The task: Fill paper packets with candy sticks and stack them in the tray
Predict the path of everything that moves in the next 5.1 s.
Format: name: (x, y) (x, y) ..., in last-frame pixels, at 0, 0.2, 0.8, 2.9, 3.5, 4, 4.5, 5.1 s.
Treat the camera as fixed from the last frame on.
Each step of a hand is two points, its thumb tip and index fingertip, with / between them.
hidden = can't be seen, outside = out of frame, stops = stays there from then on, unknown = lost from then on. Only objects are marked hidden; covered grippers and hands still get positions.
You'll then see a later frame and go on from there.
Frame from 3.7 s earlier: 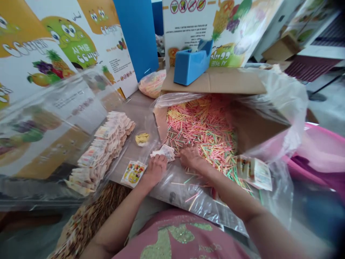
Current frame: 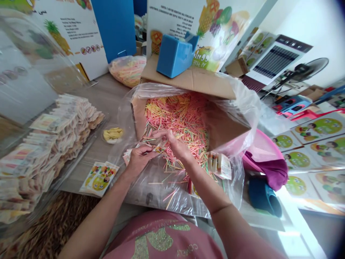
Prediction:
printed paper candy packet: (157, 149) (155, 150) (155, 147) (112, 171) (110, 176) stops
left hand: (158, 153)/(156, 152) (158, 153)/(156, 153) (155, 153)/(153, 152) (114, 170)/(115, 170) (145, 160)/(147, 159) (146, 159)/(147, 158) (144, 158)/(146, 161) (142, 155)/(144, 160)
right hand: (169, 130)/(153, 139) (163, 133)/(149, 142) (164, 133)/(152, 132) (165, 150)/(169, 148) (167, 157)/(163, 156) (178, 136)/(175, 138) (167, 130)/(165, 128) (170, 126)/(169, 121)

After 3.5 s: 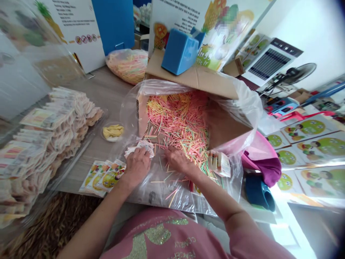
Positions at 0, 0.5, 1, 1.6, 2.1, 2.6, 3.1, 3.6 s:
printed paper candy packet: hidden hidden (146, 148) (146, 148) (147, 149) (148, 149) (154, 143) (154, 143)
bunch of candy sticks: hidden hidden hidden (174, 124) (161, 129) (165, 128) (185, 122) (160, 137)
left hand: (147, 159)/(149, 158) (148, 158)/(149, 157) (146, 157)/(147, 159) (144, 154)/(146, 159) (142, 155)/(143, 160) (143, 155)/(145, 160) (155, 147)/(149, 149) (160, 143)/(155, 144)
right hand: (169, 156)/(164, 155) (180, 135)/(177, 137) (169, 129)/(167, 127) (171, 124)/(171, 120) (155, 127)/(162, 133) (157, 126)/(162, 133) (180, 113)/(158, 125) (164, 127)/(153, 134)

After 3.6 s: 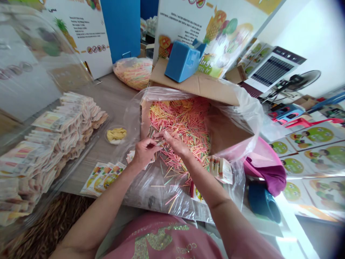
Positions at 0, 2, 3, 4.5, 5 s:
printed paper candy packet: (156, 146) (112, 184) stops
plastic-lined cardboard box of candy sticks: (196, 120) (189, 120) (191, 124) (196, 125) (196, 125)
left hand: (162, 147)/(157, 148) (141, 127)/(134, 130) (140, 134)/(132, 141) (141, 170)/(142, 169) (140, 167)/(143, 171)
right hand: (166, 131)/(155, 137) (221, 138)/(221, 143) (224, 148)/(225, 157) (188, 141)/(186, 146) unknown

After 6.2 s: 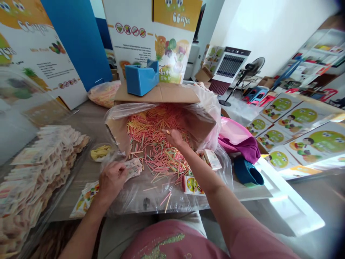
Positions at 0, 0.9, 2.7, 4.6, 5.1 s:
printed paper candy packet: (131, 168) (140, 162) (89, 193) (88, 197) (88, 197)
bunch of candy sticks: (167, 132) (144, 152) hidden hidden hidden
bunch of candy sticks: hidden hidden hidden (149, 119) (141, 146)
left hand: (128, 168)/(125, 173) (145, 163)/(141, 165) (88, 194)/(91, 194) (130, 175)/(134, 173) (130, 175)/(134, 173)
right hand: (161, 129)/(163, 135) (146, 140)/(131, 148) (133, 138)/(133, 143) (144, 121)/(149, 125) (135, 144)/(139, 147)

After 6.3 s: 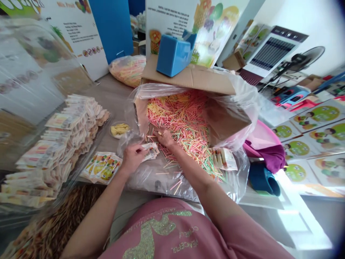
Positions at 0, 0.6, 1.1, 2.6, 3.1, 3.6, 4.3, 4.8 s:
printed paper candy packet: (149, 150) (153, 146) (153, 145) (113, 166) stops
left hand: (147, 150)/(146, 154) (156, 149)/(152, 149) (158, 150)/(155, 148) (145, 155)/(149, 155) (145, 156)/(149, 157) (149, 154)/(149, 157) (147, 157)/(149, 155) (143, 153)/(142, 156)
right hand: (153, 131)/(157, 136) (169, 124)/(154, 139) (158, 135)/(146, 142) unknown

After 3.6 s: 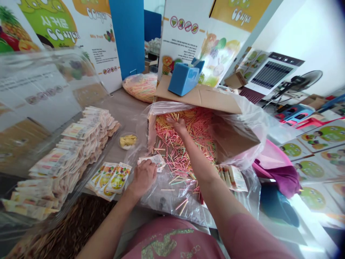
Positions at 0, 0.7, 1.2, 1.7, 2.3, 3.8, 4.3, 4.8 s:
printed paper candy packet: (156, 160) (156, 160) (154, 163) (156, 162) (157, 161) (119, 177) stops
bunch of candy sticks: hidden (165, 142) (171, 142) (171, 141) (170, 152) hidden hidden hidden
bunch of candy sticks: hidden hidden hidden hidden hidden hidden (179, 124) (159, 143)
left hand: (155, 167)/(155, 171) (153, 170)/(155, 169) (149, 166)/(148, 170) (151, 166)/(152, 167) (157, 165)/(155, 163) (154, 172)/(157, 169) (154, 169)/(157, 169) (154, 170)/(156, 173)

